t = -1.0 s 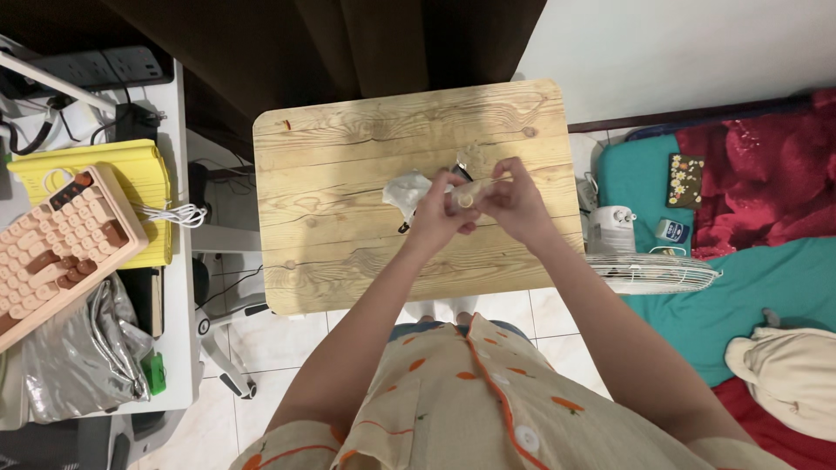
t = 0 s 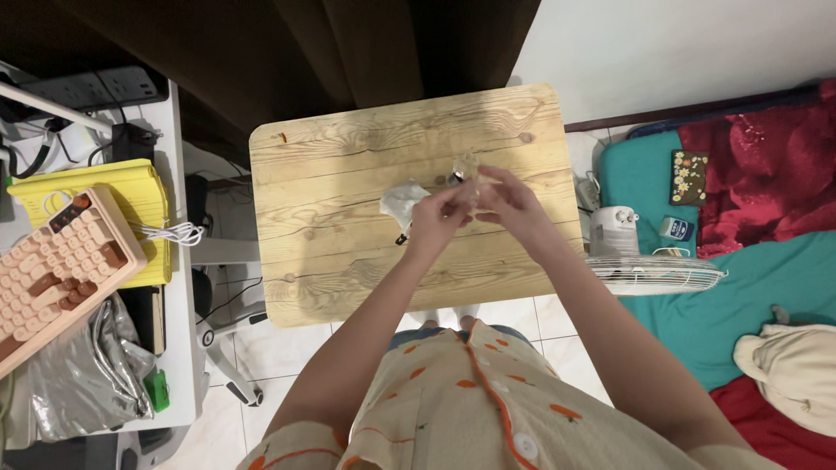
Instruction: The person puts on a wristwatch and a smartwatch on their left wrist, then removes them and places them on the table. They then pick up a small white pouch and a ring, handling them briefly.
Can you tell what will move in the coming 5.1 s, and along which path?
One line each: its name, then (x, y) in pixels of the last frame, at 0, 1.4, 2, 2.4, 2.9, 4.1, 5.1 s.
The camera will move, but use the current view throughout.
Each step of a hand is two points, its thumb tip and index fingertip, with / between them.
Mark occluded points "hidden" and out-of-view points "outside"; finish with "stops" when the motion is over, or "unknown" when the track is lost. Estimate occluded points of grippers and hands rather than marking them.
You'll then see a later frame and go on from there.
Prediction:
small clear plastic bottle: (475, 193) (495, 188) (486, 189) (479, 151) (446, 155) (361, 214) (366, 234)
clear glass jar with dark contents: (464, 171) (473, 182) (474, 182) (476, 163) (444, 171) (359, 217) (367, 236)
left hand: (467, 207)/(469, 185) (470, 213)/(471, 143) (476, 208)/(475, 159) (494, 182)/(479, 127) (471, 189)/(437, 139) (376, 226)/(348, 199) (374, 249)/(354, 208)
right hand: (487, 192)/(480, 172) (497, 192)/(496, 178) (484, 193)/(493, 181) (490, 165)/(492, 156) (455, 167)/(466, 169) (442, 195)/(437, 177) (455, 201)/(451, 187)

